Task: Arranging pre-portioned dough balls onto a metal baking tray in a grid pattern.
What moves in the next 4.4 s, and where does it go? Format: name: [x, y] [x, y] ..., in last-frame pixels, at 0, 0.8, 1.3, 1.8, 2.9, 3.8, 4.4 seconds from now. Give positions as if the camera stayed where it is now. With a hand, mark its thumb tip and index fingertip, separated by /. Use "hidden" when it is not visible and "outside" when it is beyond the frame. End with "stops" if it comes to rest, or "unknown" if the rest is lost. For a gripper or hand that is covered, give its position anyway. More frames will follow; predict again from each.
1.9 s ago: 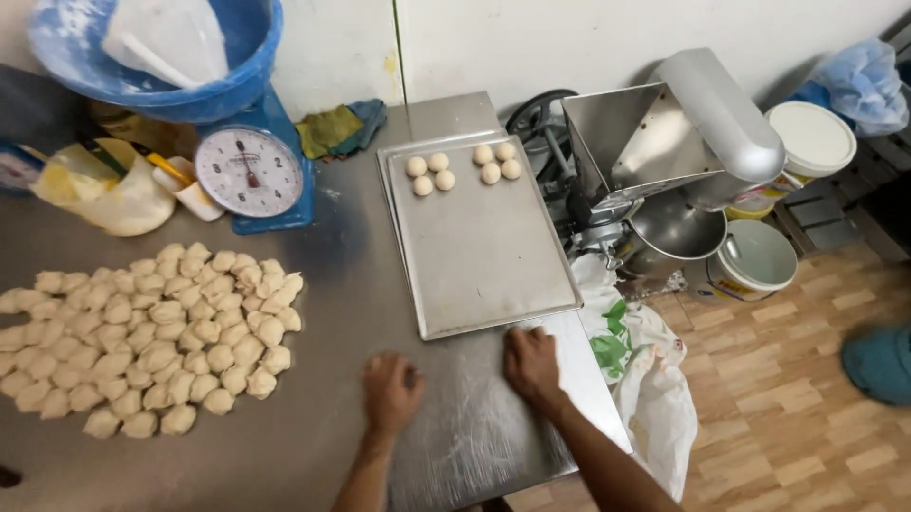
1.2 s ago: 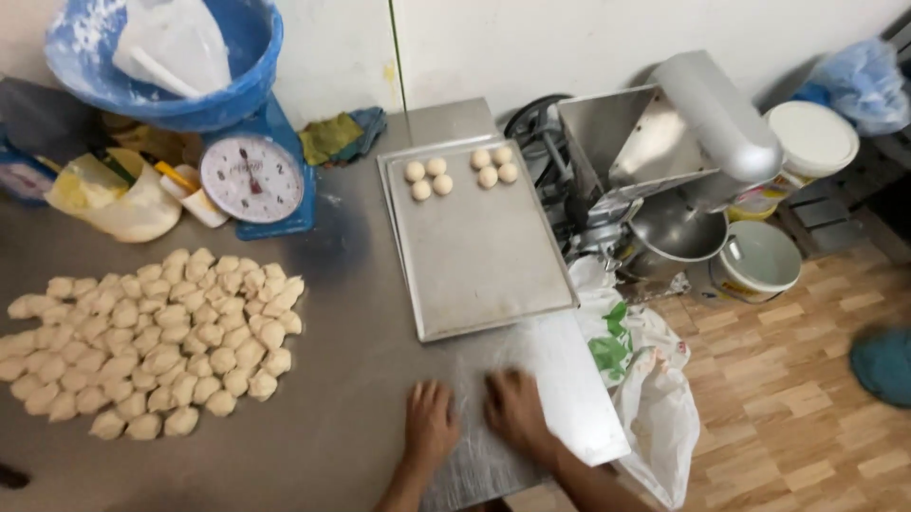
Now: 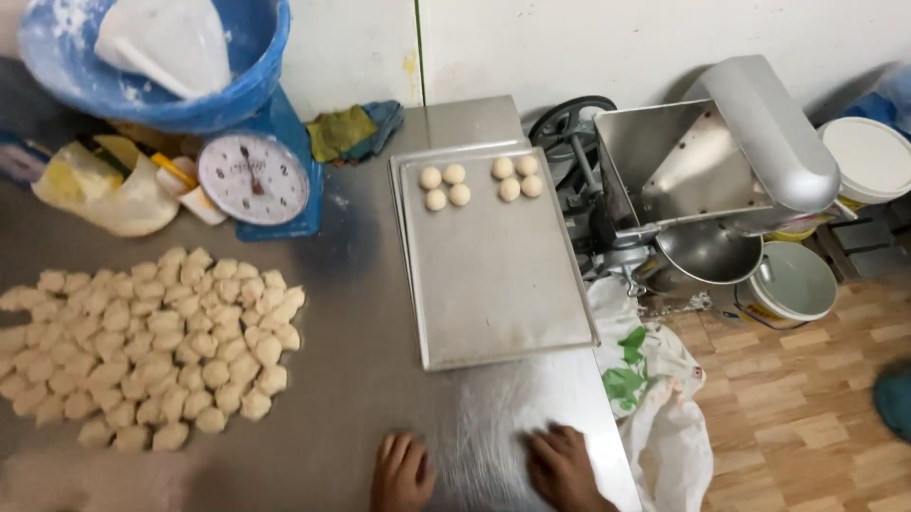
round dough ball: hidden [434, 240] [436, 217] stops
round dough ball: hidden [476, 226] [462, 210] [462, 219] stops
round dough ball: hidden hidden hidden hidden [271, 382] [275, 452] hidden
left hand: [427, 456]/[421, 445] [443, 250]/[428, 231] [448, 231]/[426, 205] [448, 232]/[433, 210] [290, 390]/[255, 381] [286, 444]/[267, 446] [415, 452]/[412, 439]
right hand: [534, 452]/[526, 430] [469, 235]/[475, 220] [459, 228]/[467, 198] [459, 234]/[467, 210] [260, 312]/[266, 283] [535, 456]/[547, 456] [467, 482]/[474, 457]

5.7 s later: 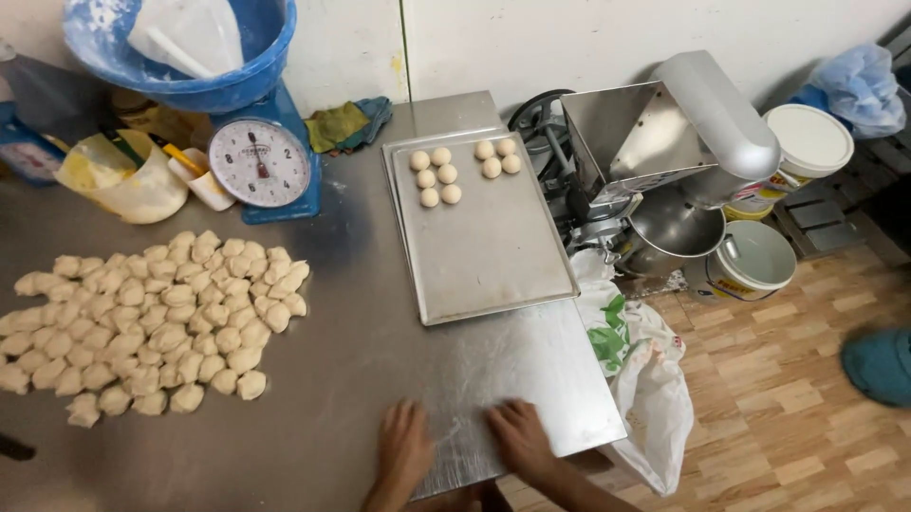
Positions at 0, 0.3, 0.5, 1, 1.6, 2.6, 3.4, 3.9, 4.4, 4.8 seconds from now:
round dough ball: hidden hidden hidden hidden [405, 418] [496, 185] stops
round dough ball: hidden hidden hidden hidden [542, 378] [515, 181] stops
round dough ball: [491, 168] [491, 168] [491, 168] [491, 168] [491, 168] [491, 168] [490, 153] [493, 135] stops
left hand: [429, 428]/[419, 404] [407, 386]/[403, 382] [440, 406]/[435, 402] [432, 418]/[427, 405] [424, 411]/[409, 396] [505, 187]/[497, 160] [494, 170]/[479, 165] [495, 151]/[472, 138] [488, 153]/[474, 147] [495, 160]/[475, 148]
right hand: [503, 422]/[494, 405] [517, 358]/[520, 350] [496, 401]/[491, 391] [506, 399]/[500, 391] [536, 382]/[534, 366] [509, 191]/[515, 170] [508, 164]/[516, 158] [513, 154]/[520, 145] [498, 149]/[508, 142] [505, 163]/[516, 155]

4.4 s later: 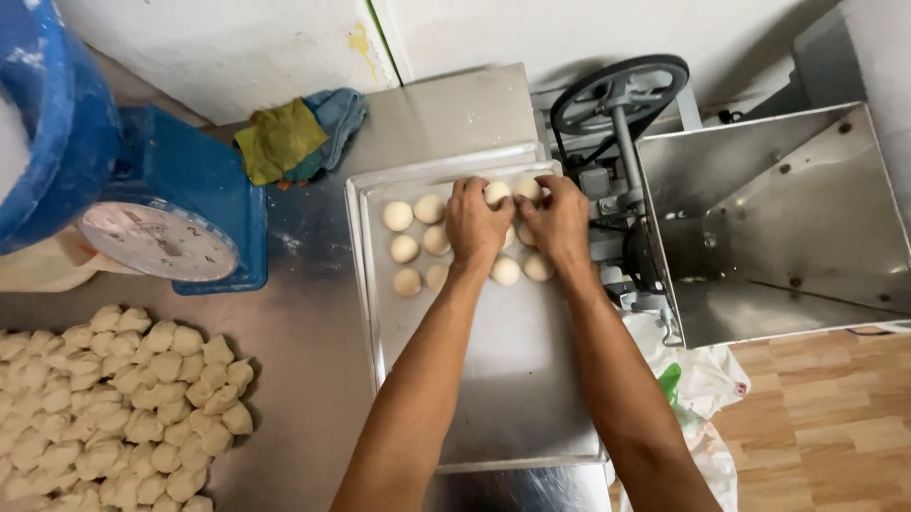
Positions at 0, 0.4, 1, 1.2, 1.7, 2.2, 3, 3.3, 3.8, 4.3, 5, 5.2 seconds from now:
left hand: [506, 202]/[486, 188] [511, 231]/[481, 208] [511, 242]/[491, 222] [512, 264]/[499, 225] [381, 478]/[364, 456] outside outside outside outside outside outside outside
right hand: [521, 201]/[539, 183] [529, 227]/[549, 206] [529, 234]/[543, 218] [543, 231]/[552, 212] [470, 362]/[450, 349] [199, 425]/[199, 378] outside outside outside outside outside outside

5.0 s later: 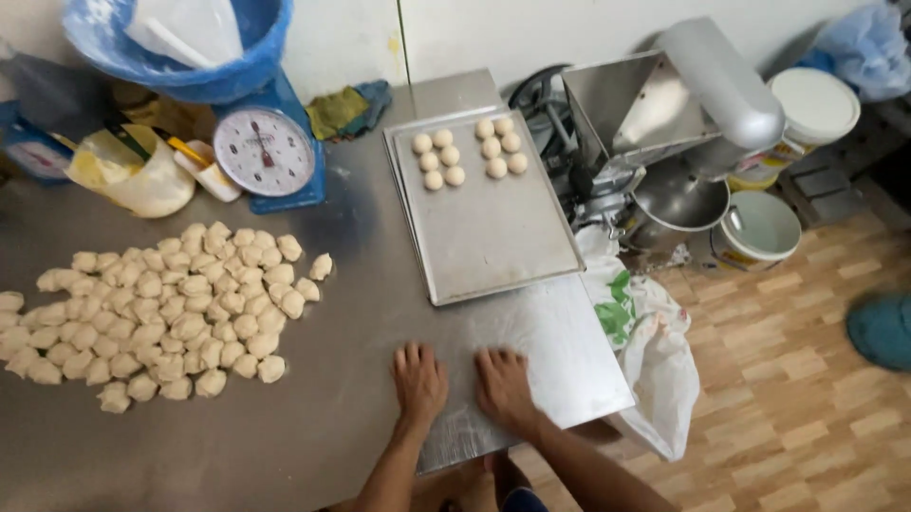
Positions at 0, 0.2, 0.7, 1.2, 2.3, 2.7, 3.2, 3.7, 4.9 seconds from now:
round dough ball: [387, 407] [390, 406] hidden hidden [418, 405] [421, 398] [425, 389] [430, 380] [456, 265]
round dough ball: hidden hidden hidden hidden hidden hidden hidden [540, 361] [477, 261]
left hand: [435, 365]/[428, 359] [400, 403]/[392, 393] [430, 395]/[434, 384] [431, 344]/[423, 342] [420, 400]/[412, 392] [455, 393]/[450, 381] [450, 379]/[446, 366] [435, 393]/[428, 365] [462, 284]/[450, 252]
right hand: [485, 375]/[482, 359] [535, 375]/[536, 381] [499, 393]/[491, 389] [495, 340]/[494, 330] [542, 364]/[542, 366] [507, 384]/[509, 388] [518, 371]/[516, 368] [538, 371]/[531, 346] [476, 270]/[478, 245]

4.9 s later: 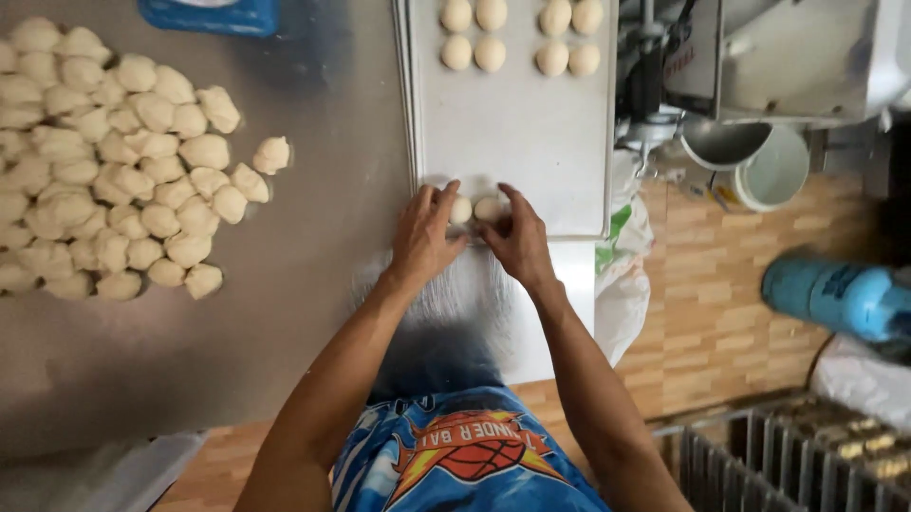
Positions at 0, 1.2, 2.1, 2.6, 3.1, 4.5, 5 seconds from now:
round dough ball: [204, 280] [215, 285] [313, 347] hidden hidden hidden hidden
left hand: [462, 237]/[458, 192] [230, 305]/[190, 283] [329, 362]/[304, 357] [407, 311]/[394, 309] [398, 289]/[386, 282] [399, 332]/[402, 322] [405, 330]/[404, 316]
right hand: [484, 225]/[496, 190] [274, 249]/[261, 204] [496, 348]/[512, 332] [473, 323]/[478, 315] [502, 300]/[508, 287] [508, 347]/[501, 341] [502, 351]/[500, 344]

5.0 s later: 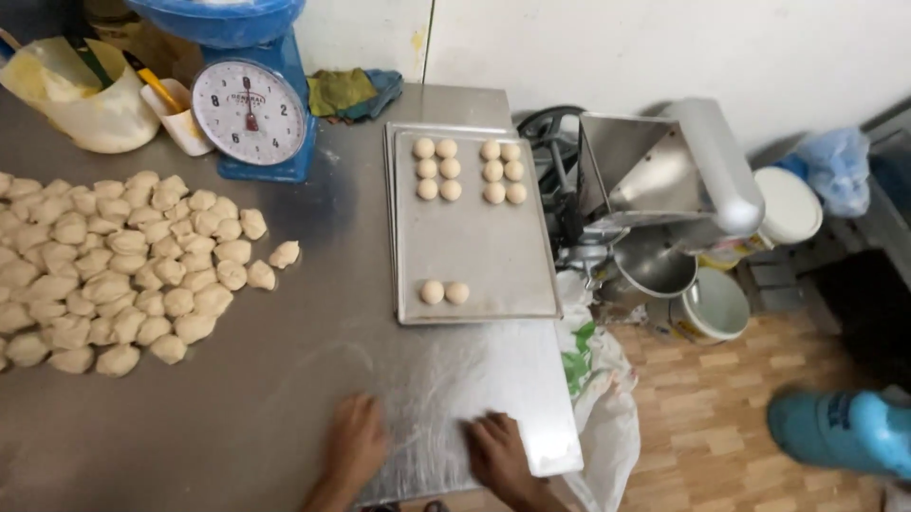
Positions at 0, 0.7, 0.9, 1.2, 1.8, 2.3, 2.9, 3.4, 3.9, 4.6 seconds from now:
round dough ball: hidden hidden hidden [374, 404] [433, 272] stops
round dough ball: hidden hidden hidden [521, 403] [461, 268] [457, 272] [457, 267] [457, 275] stops
rough dough piece: [285, 255] [285, 255] [285, 255] [285, 255] [285, 255] [285, 255] [285, 255] [285, 255] [285, 255] [277, 325]
left hand: [379, 421]/[378, 403] [373, 370]/[368, 366] [397, 398]/[397, 384] [379, 412]/[378, 382] [442, 271]/[432, 250] [437, 269]/[437, 244] [434, 260]/[437, 236] [428, 274]/[432, 248] [300, 405]/[290, 374] [298, 414]/[280, 378]
right hand: [476, 433]/[473, 422] [497, 363]/[498, 364] [484, 400]/[488, 396] [509, 417]/[519, 383] [457, 270]/[461, 247] [452, 267]/[459, 250] [464, 257]/[464, 239] [473, 260]/[472, 244] [425, 334]/[411, 319] [268, 336]/[281, 324]

